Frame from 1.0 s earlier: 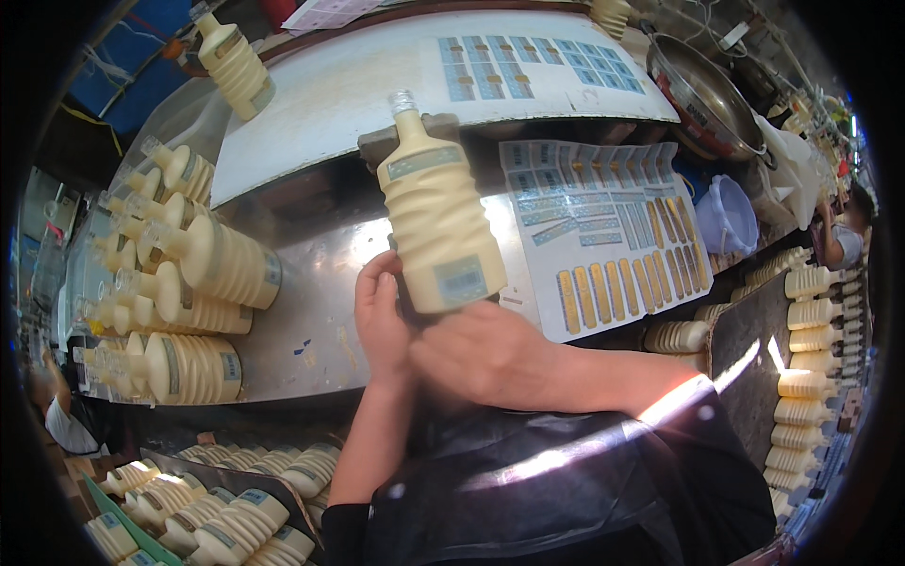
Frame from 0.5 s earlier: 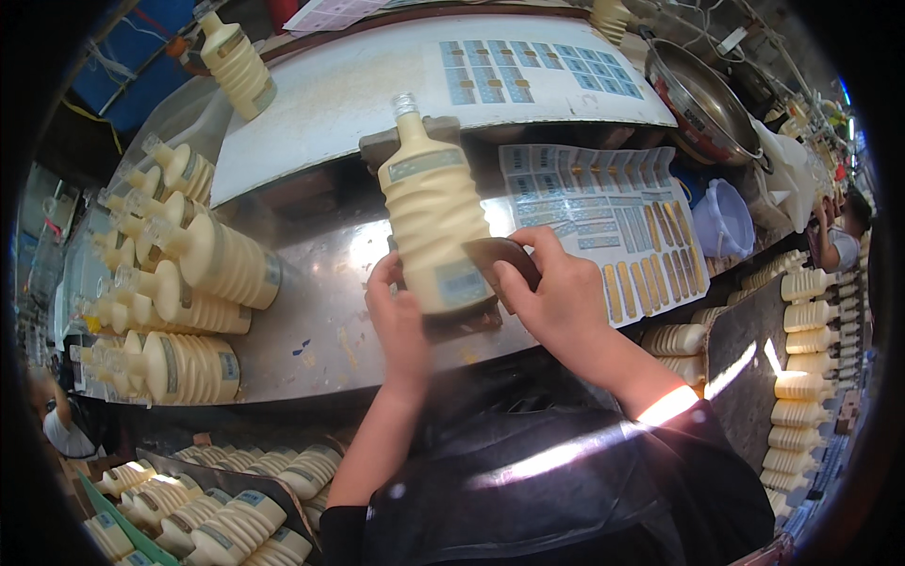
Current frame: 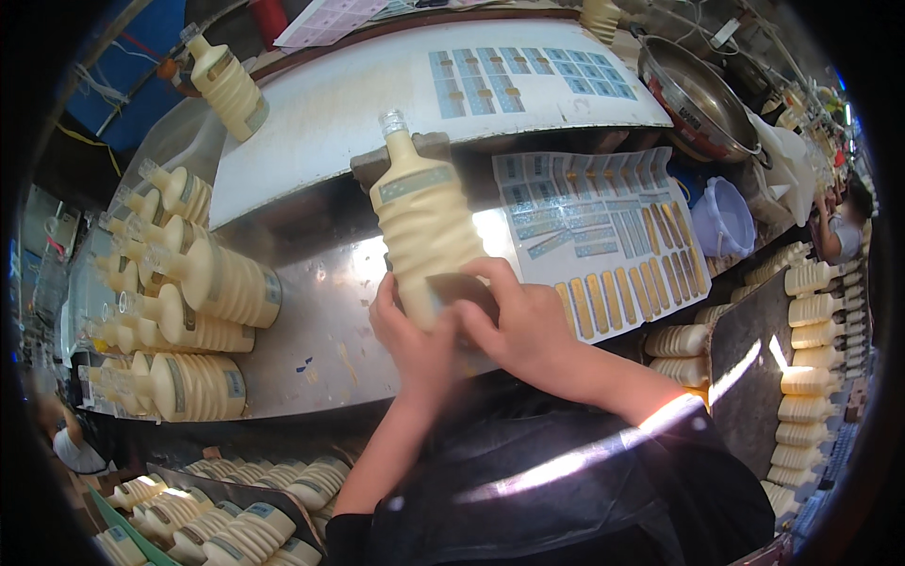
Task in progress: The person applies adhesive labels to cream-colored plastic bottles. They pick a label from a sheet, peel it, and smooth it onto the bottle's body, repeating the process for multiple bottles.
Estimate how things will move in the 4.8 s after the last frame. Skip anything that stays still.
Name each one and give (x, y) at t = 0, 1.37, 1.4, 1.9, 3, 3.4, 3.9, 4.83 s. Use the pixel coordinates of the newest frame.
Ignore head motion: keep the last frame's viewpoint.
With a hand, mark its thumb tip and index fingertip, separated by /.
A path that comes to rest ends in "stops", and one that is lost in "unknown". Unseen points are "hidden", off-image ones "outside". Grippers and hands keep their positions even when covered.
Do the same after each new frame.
brown flat scraper: (461, 294) (476, 172) (474, 173) (533, 202) (570, 387) (526, 293) (483, 243) (474, 246)
narrow gold label strip: (564, 307) (564, 307) (564, 307) (564, 307) (524, 303) (448, 237) (414, 186) (411, 188)
left hand: (441, 305)/(385, 275) (457, 325)/(408, 287) (455, 325)/(408, 289) (456, 317)/(414, 273) (511, 315)/(512, 301) (417, 241)/(421, 245) (378, 199)/(378, 209) (375, 201)/(371, 210)
right hand: (470, 300)/(478, 263) (479, 183)/(482, 155) (474, 185)/(477, 156) (547, 181)/(531, 175) (550, 325)/(529, 299) (477, 233)/(468, 236) (443, 182)/(450, 191) (437, 181)/(443, 195)

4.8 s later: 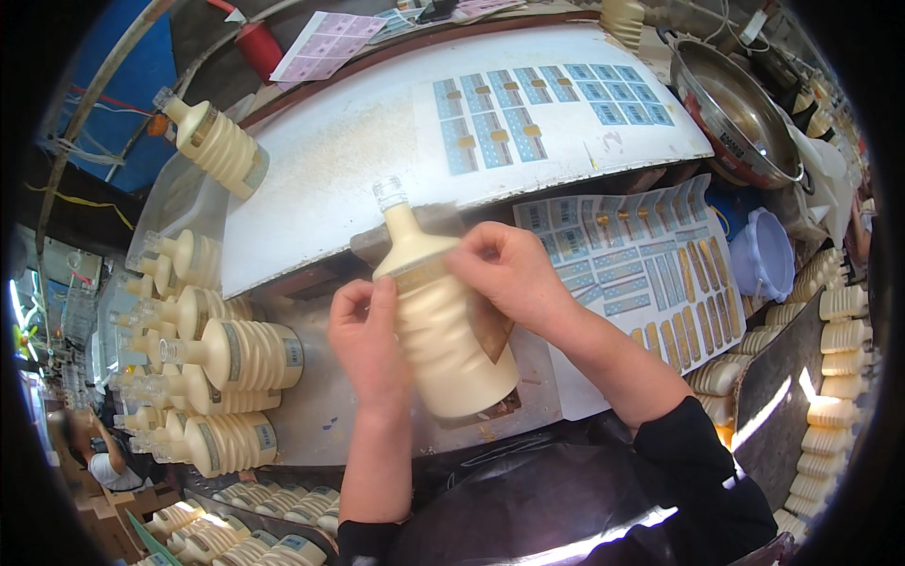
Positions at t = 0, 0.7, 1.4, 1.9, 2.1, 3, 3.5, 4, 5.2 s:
brown flat scraper: (491, 325) (514, 319) (505, 323) (512, 312) (509, 316) stops
left hand: (383, 281)/(379, 290) (394, 283)/(378, 260) (406, 273)/(391, 258) stops
right hand: (448, 255)/(457, 267) (462, 253)/(451, 241) (447, 261)/(440, 240) stops

